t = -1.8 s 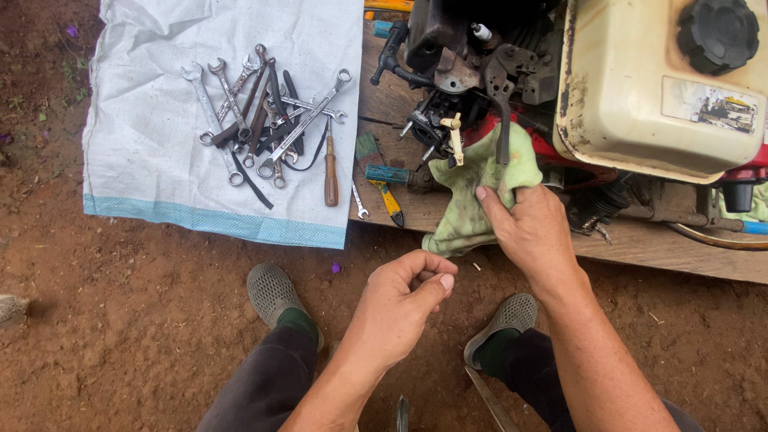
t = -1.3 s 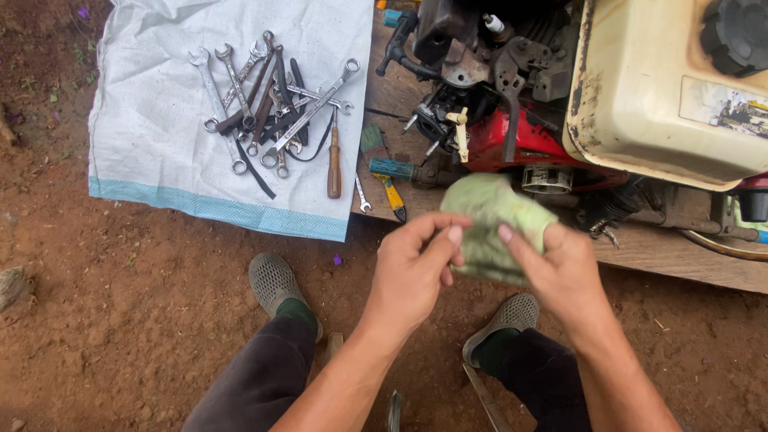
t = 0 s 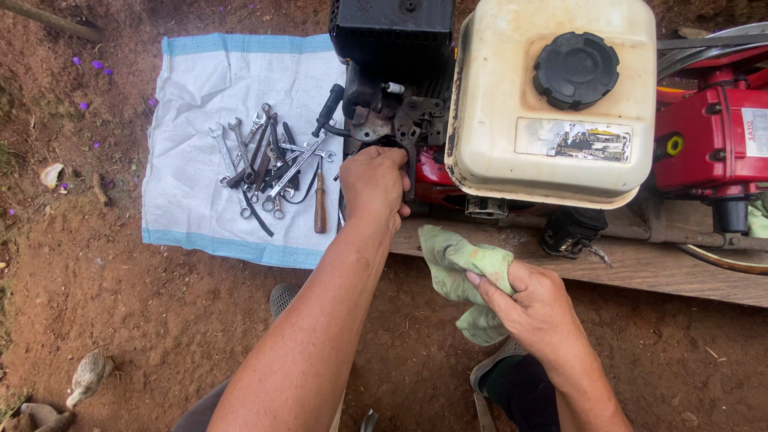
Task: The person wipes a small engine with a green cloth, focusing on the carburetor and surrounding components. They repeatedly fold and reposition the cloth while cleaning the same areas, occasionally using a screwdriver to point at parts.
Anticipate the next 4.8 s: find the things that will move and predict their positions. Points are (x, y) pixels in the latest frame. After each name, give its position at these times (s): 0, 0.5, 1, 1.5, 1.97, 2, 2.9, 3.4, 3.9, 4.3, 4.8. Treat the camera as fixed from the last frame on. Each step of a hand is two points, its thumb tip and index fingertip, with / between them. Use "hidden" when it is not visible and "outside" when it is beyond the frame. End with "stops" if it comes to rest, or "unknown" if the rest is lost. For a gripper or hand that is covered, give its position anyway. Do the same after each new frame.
green cloth: (466, 276) (464, 269) (454, 276) (454, 274) (463, 282) (462, 283) (475, 274) (479, 269) (433, 290) (345, 268) (328, 265)
left hand: (402, 151)/(409, 158) (389, 183)/(391, 160) (401, 190)/(403, 152) (409, 204)/(404, 176) (415, 168)/(408, 148) (417, 166)/(410, 148) (438, 176)/(417, 149) (442, 184)/(416, 156) (425, 335)/(420, 267) (354, 276)/(360, 265) (338, 275)/(340, 240)
right hand: (473, 281)/(471, 266) (476, 278)/(473, 263) (463, 278)/(461, 266) (462, 278)/(461, 266) (466, 281)/(465, 270) (466, 281)/(465, 270) (468, 282)/(472, 278) (471, 281)/(474, 275) (448, 301)/(438, 287) (423, 223)/(438, 186) (424, 196)/(423, 166)

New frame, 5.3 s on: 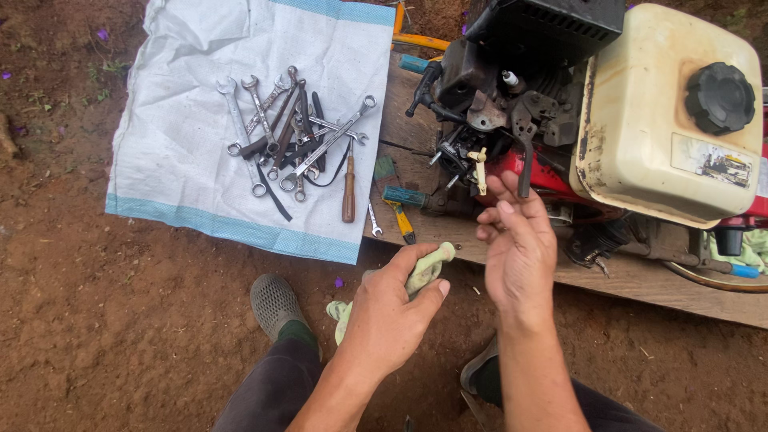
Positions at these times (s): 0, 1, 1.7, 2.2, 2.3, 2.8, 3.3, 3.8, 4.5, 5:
green cloth: (422, 272) (494, 275) (497, 245) (492, 251) (492, 250) (492, 251) (492, 249) (493, 248) (494, 251) (488, 245)
wooden-handled screwdriver: (349, 184) (337, 184) (439, 185) (458, 193) (458, 194) (458, 197) (454, 193) (442, 197) stops
left hand: (441, 287)/(430, 252) (338, 210)/(324, 209) (413, 218)/(409, 203) (445, 221)/(435, 206) (446, 221)/(437, 205) (449, 224)/(437, 210) (442, 216)/(432, 202) (425, 218)/(421, 206) (433, 220)/(427, 210) (432, 220)/(427, 214)
right hand: (503, 208)/(508, 179) (505, 238)/(516, 204) (505, 212)/(519, 167) (502, 219)/(519, 171) (502, 220)/(520, 173) (502, 221)/(521, 174) (501, 219)/(521, 171) (502, 219)/(525, 169) (495, 219)/(517, 162) (488, 217)/(513, 160)

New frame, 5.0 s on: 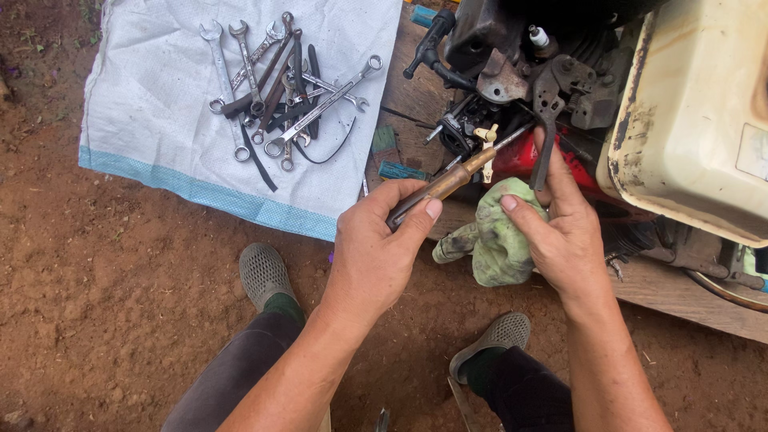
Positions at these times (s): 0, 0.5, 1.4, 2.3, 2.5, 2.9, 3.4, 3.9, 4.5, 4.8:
wooden-handled screwdriver: (456, 178) (454, 178) (453, 178) (453, 177) (452, 175) (450, 174) (459, 169) (456, 171) (380, 137) (340, 162)
left hand: (435, 204)/(430, 195) (435, 204)/(428, 193) (433, 206)/(427, 191) (427, 209)/(421, 192) (426, 208)/(422, 190) (418, 208)/(411, 188) (423, 204)/(417, 191) (421, 207)/(414, 188) (336, 174)/(345, 167) (334, 194)/(335, 196)

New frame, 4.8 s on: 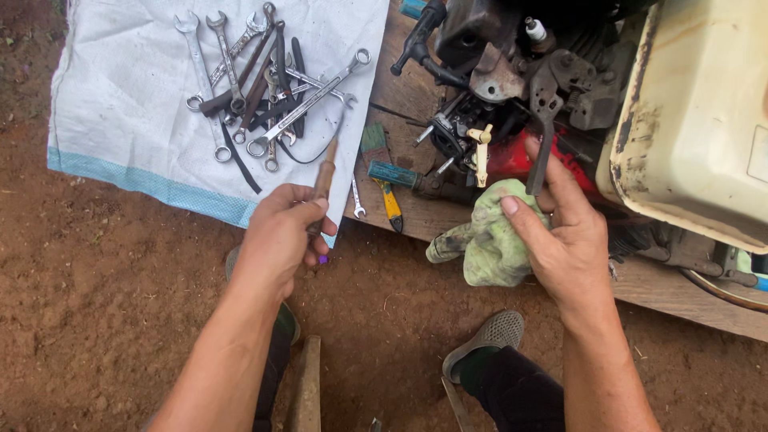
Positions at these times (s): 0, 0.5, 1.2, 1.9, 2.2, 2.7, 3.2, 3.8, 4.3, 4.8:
green cloth: (494, 238) (489, 253) (439, 258) (435, 243) (432, 242) (433, 241) (426, 239) (427, 235) (428, 220) (424, 203)
wooden-handled screwdriver: (326, 172) (331, 178) (348, 168) stops
left hand: (321, 202)/(324, 204) (322, 210)/(306, 182) (431, 275)/(429, 266) (433, 275)/(426, 252) (428, 275)/(424, 250) (431, 276)/(423, 250) (421, 276)/(418, 250) (421, 267)/(416, 246) (425, 256)/(418, 206) (444, 246)/(450, 193)
right hand: (506, 202)/(534, 142) (500, 223)/(523, 165) (518, 227)/(518, 189) (539, 208)/(537, 139) (550, 205)/(543, 145) (560, 220)/(552, 137) (592, 208)/(551, 135) (578, 199)/(557, 136) (580, 200)/(567, 132) (542, 207)/(556, 163)

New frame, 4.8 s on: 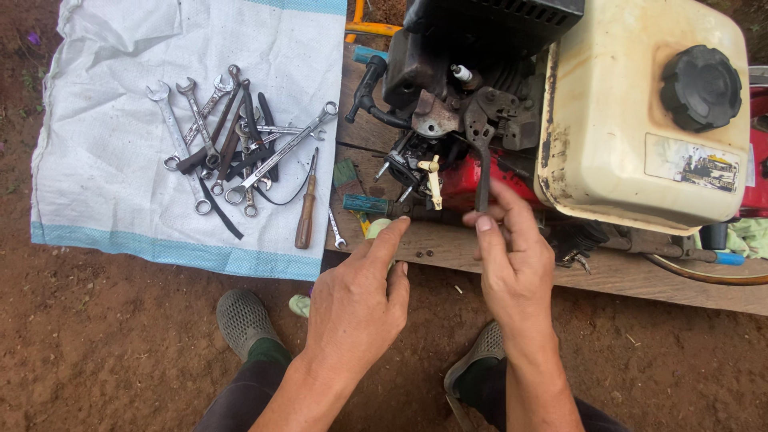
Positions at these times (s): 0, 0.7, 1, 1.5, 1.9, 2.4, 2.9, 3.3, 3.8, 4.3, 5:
green cloth: (378, 230) (375, 231) (377, 232) (373, 234) (374, 234) (373, 234) (372, 234) (370, 234) (378, 248) (425, 277) (403, 261)
left hand: (401, 268)/(400, 219) (402, 265)/(399, 238) (405, 265)/(402, 242) (404, 269)/(401, 244) (404, 270)/(401, 245) (404, 268)/(401, 246) (404, 269)/(401, 246) (402, 269)/(399, 246) (425, 281)/(426, 261) (430, 295)/(423, 282) (413, 276)/(398, 265)
right hand: (484, 223)/(491, 182) (455, 234)/(462, 193) (488, 233)/(530, 182) (477, 228)/(530, 175) (475, 229)/(535, 174) (467, 226)/(517, 168) (489, 210)/(506, 150) (488, 200)/(505, 145) (426, 292)/(421, 237) (454, 278)/(447, 248) (465, 221)/(482, 157)

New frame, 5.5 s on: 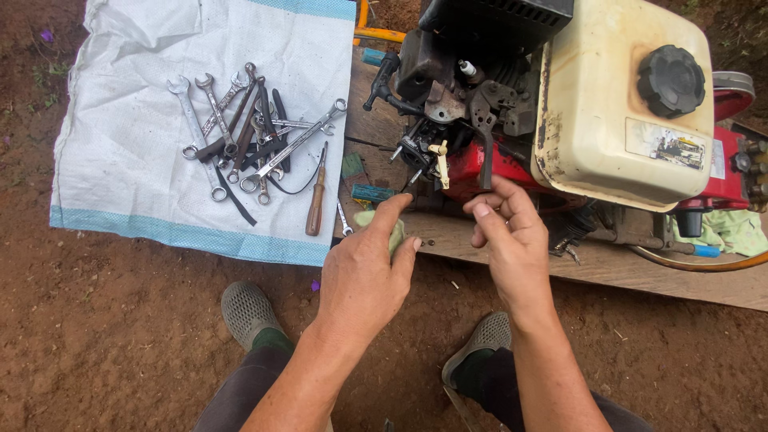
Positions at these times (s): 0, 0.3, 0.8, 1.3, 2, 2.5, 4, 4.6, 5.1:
green cloth: (391, 235) (408, 272) (438, 240) (428, 229) (425, 231) (427, 232) (473, 304) (467, 273) (447, 246)
wooden-handled screwdriver: (318, 192) (318, 192) (318, 192) (318, 192) hidden hidden (297, 197) (300, 170) (390, 168)
left hand: (413, 244)/(402, 199) (434, 236)/(430, 199) (445, 169)/(451, 166) (442, 148)/(441, 146) (426, 144)/(423, 140) (425, 141)/(424, 139) (298, 220)/(282, 225) (298, 190)/(282, 160) (367, 182)/(354, 160)
right hand: (480, 207)/(484, 176) (477, 212)/(503, 160) (488, 243)/(493, 193) (508, 286)/(498, 263) (533, 285)/(522, 263) (537, 286)/(526, 264) (482, 287)/(465, 235) (472, 249)/(474, 183) (451, 219)/(471, 153)

